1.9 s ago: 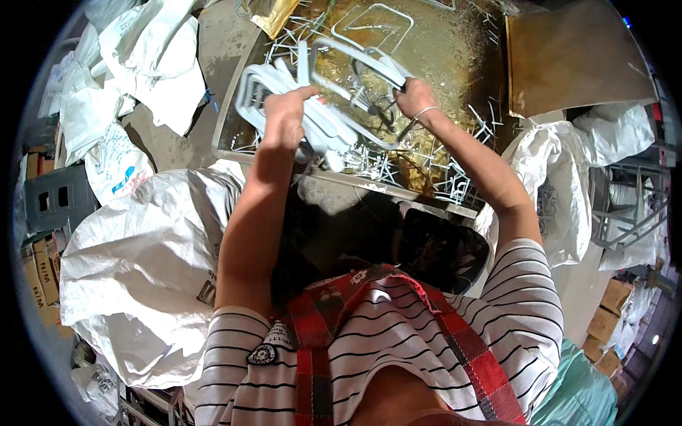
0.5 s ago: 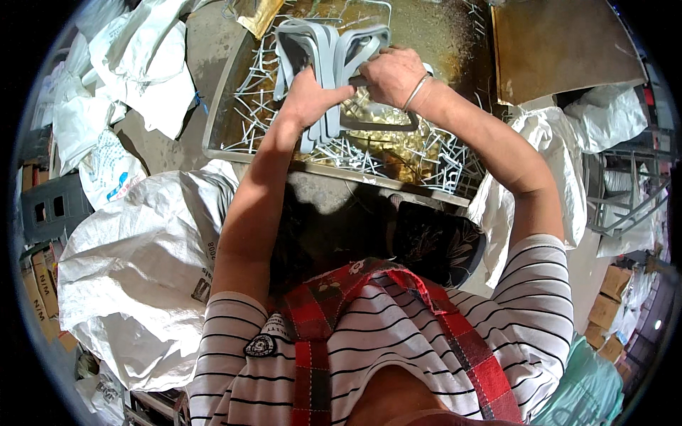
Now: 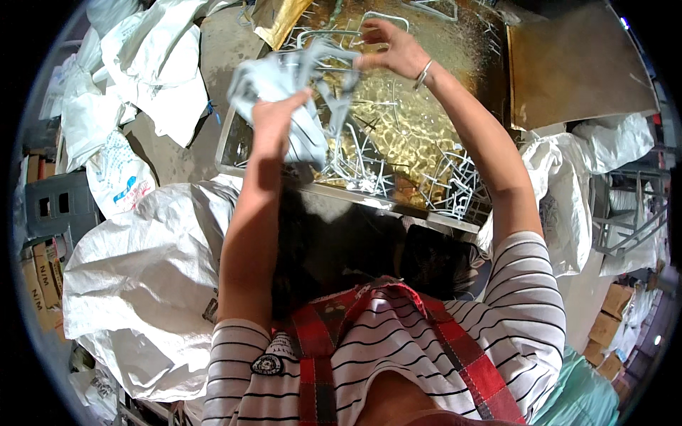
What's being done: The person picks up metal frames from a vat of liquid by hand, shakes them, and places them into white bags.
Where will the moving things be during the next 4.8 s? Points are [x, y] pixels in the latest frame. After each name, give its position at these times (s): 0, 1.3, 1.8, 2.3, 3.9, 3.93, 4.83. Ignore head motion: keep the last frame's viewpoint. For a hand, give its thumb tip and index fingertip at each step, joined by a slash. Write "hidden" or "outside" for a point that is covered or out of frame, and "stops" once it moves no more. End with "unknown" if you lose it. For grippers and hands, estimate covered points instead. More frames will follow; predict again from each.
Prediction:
bundle of gray rectangular frames: [286, 106] [310, 115] [270, 104] [319, 108] [343, 94] [343, 93] [326, 96]
gray rectangular frame: hidden [388, 107] [357, 89] [359, 75] hidden hidden hidden
left hand: [308, 94]/[301, 88] [320, 94]/[318, 96] [295, 84]/[285, 89] [327, 82]/[332, 85] [333, 81]/[332, 79] [328, 78]/[329, 77] [302, 69]/[309, 76]
right hand: [357, 58]/[362, 32] [409, 92]/[416, 89] [402, 112]/[408, 112] [348, 109]/[351, 95] [393, 86]/[428, 52] [390, 98]/[426, 68] [368, 172]/[363, 80]

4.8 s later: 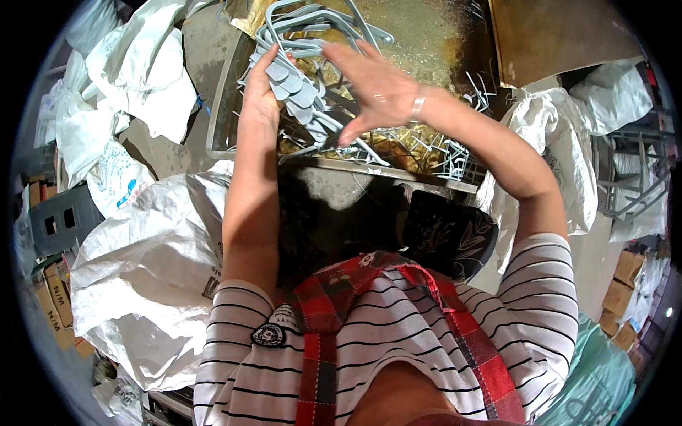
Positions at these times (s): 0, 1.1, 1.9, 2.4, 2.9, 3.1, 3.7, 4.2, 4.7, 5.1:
bundle of gray rectangular frames: [304, 69] [268, 63] [344, 68] [277, 85] [355, 116] [370, 121] [323, 109] [319, 128] [290, 170] [292, 147]
left hand: [276, 47]/[285, 53] [225, 55]/[238, 47] [367, 82]/[361, 67] [301, 46]/[307, 56] [338, 81]/[389, 82] [355, 104]/[401, 88] [315, 84]/[343, 59] [244, 132]/[294, 73] [174, 88]/[292, 4] [177, 81]/[265, 6]
right hand: [350, 133]/[332, 46] [333, 92]/[352, 93] [350, 67]/[347, 63] [384, 47]/[381, 49] [386, 145]/[386, 141] [382, 140]/[376, 137] [383, 111]/[359, 82] [354, 88]/[332, 93] [287, 127]/[263, 134] [315, 117]/[296, 111]

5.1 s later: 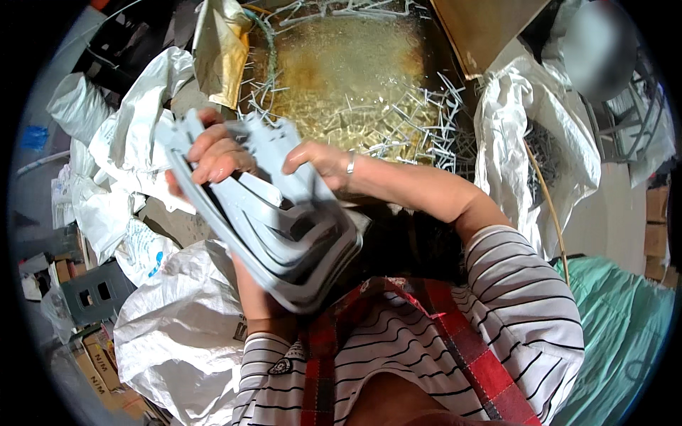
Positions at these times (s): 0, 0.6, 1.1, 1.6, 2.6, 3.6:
bundle of gray rectangular frames: [266, 208] [315, 147] [314, 139] [314, 137] [332, 99] [355, 28]
left hand: [162, 186]/[201, 112] [245, 127]/[266, 117] [281, 126]/[257, 104] [280, 125]/[248, 104] [238, 136]/[227, 132] [275, 125]/[264, 116]
right hand: [285, 175]/[271, 174] [340, 123]/[344, 113] [330, 117]/[332, 118] [337, 109]/[330, 118] [341, 108]/[336, 87] [371, 14]/[385, 1]

